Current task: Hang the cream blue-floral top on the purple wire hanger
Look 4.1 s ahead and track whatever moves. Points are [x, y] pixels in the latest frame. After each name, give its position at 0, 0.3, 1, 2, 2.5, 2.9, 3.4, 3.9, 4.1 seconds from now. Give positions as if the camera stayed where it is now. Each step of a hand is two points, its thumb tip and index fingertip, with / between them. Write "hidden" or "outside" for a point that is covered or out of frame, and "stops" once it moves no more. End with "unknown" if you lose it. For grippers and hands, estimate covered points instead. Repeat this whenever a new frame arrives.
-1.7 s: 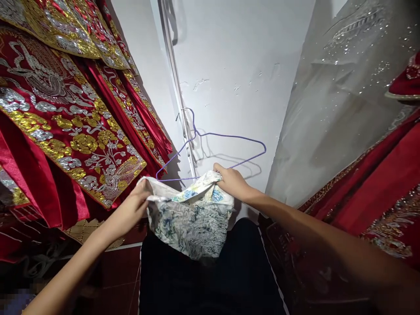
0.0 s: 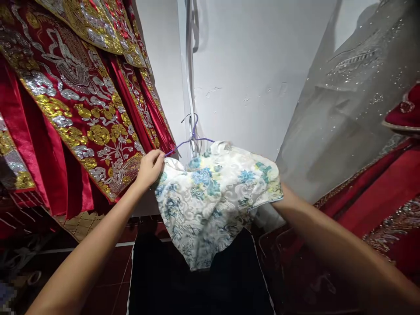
cream blue-floral top: [207, 199] [206, 201] [212, 233] [199, 196] [204, 200] [202, 191] [199, 200] [196, 197] [195, 202]
purple wire hanger: [195, 144] [197, 146] [188, 187] [187, 137] [193, 154] [189, 149] stops
left hand: [164, 156]/[167, 159] [162, 164]/[164, 161] [183, 174]/[193, 176] [177, 200]/[185, 184] [206, 215]/[204, 219] [213, 222]/[213, 215] [198, 161]/[184, 163] [188, 156]/[178, 162] [192, 169]/[185, 172]

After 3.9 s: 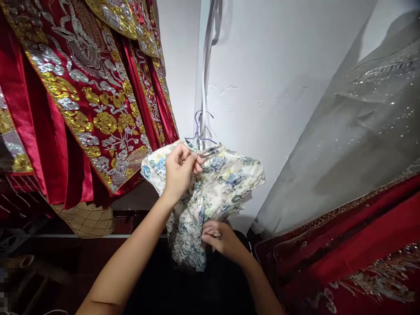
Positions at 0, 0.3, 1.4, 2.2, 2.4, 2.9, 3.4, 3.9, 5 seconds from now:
cream blue-floral top: [200, 199] [199, 205] [211, 211] [180, 242] [198, 222] [217, 243] [194, 219] [199, 216] [201, 206]
purple wire hanger: [199, 144] [199, 144] [199, 144] [199, 144] [199, 144] [199, 144] [199, 144] [214, 159] [202, 152]
left hand: [198, 155]/[186, 160] [200, 170]/[192, 172] [178, 153]/[173, 147] [212, 228]/[205, 218] [228, 251]/[236, 236] [195, 240]/[196, 240] [162, 218]/[157, 226] [173, 165]/[177, 159] [158, 144]/[164, 146]
right hand: [202, 239]/[203, 237] [213, 176]/[211, 162] [274, 210]/[272, 216] [213, 208]/[193, 217] [229, 204]/[215, 213] [237, 206]/[241, 202] [221, 172]/[226, 181] [230, 180]/[229, 181] [280, 158]/[250, 164]

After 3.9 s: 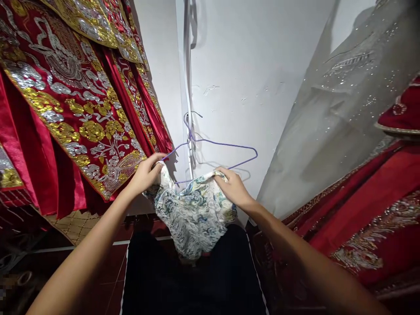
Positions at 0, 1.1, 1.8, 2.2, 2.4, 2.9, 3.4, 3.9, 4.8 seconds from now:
cream blue-floral top: [194, 213] [194, 203] [159, 252] [192, 203] [191, 193] [185, 204] [183, 206] [179, 207] [191, 196]
purple wire hanger: [200, 157] [190, 151] [180, 184] [212, 148] [192, 139] [190, 156] stops
left hand: [165, 166]/[168, 160] [149, 148]/[154, 149] [202, 165]/[208, 165] [147, 177]/[162, 178] [165, 188]/[166, 182] [166, 209]/[168, 207] [164, 208]/[168, 205] [158, 211]/[157, 209] [198, 223]/[198, 225]
right hand: [220, 175]/[220, 176] [262, 150]/[237, 159] unknown

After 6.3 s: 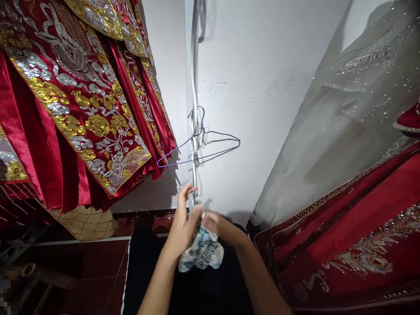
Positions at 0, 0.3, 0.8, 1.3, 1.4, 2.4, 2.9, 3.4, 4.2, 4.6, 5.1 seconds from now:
cream blue-floral top: [203, 248] [206, 224] [188, 218] [201, 212] [202, 212] [194, 210] [213, 197] [209, 190] [178, 233] [195, 194] [203, 197]
purple wire hanger: [201, 147] [201, 147] [201, 147] [201, 147] [201, 147] [203, 155] [198, 143] [205, 132] [185, 192] [182, 136] [192, 151]
left hand: [203, 208]/[199, 193] [192, 226]/[193, 227] [153, 208]/[155, 211] [160, 190]/[164, 187] [159, 187]/[164, 185] [167, 155]/[176, 150] [170, 150]/[169, 149] [166, 149]/[167, 144] [177, 196]/[178, 203] [174, 178]/[180, 167] [204, 208]/[206, 208]
right hand: [199, 223]/[194, 224] [214, 190]/[205, 187] [218, 176]/[217, 179] [236, 177]/[240, 182] [236, 178]/[240, 182] [244, 182]/[249, 155] unknown

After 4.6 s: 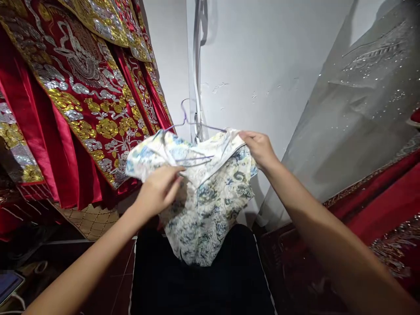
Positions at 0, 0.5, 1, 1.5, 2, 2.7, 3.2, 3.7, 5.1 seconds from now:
cream blue-floral top: [200, 194] [208, 198] [207, 192] [204, 196] [208, 196] [208, 195] [206, 214] [185, 239] [198, 211]
purple wire hanger: [187, 138] [197, 152] [203, 151] [203, 151] [203, 151] [203, 151] [203, 151] [203, 151] [214, 155]
left hand: [180, 179]/[185, 168] [209, 209]/[211, 208] [208, 214]/[210, 214] [212, 214]/[202, 208] [202, 150]/[186, 147] [204, 190]/[199, 176] [172, 170]/[171, 164] [211, 228]/[210, 226] [169, 173]/[169, 177]
right hand: [240, 134]/[238, 139] [255, 156]/[255, 156] [206, 218]/[203, 218] [208, 220]/[210, 225] [214, 214]/[215, 214] [263, 137]/[259, 142] [254, 205]/[248, 202] unknown

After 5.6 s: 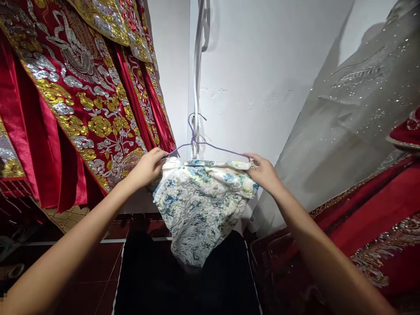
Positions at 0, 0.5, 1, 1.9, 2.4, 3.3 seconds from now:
cream blue-floral top: [200, 206] [200, 204] [201, 194] [185, 208] [182, 206] [187, 207]
purple wire hanger: [197, 153] [190, 148] [178, 140] [211, 158] [185, 161] [195, 154]
left hand: [163, 162]/[169, 159] [167, 155]/[169, 154] [165, 149]/[166, 151] [153, 185]/[172, 188] [167, 213]/[164, 205] [169, 218]/[165, 214]

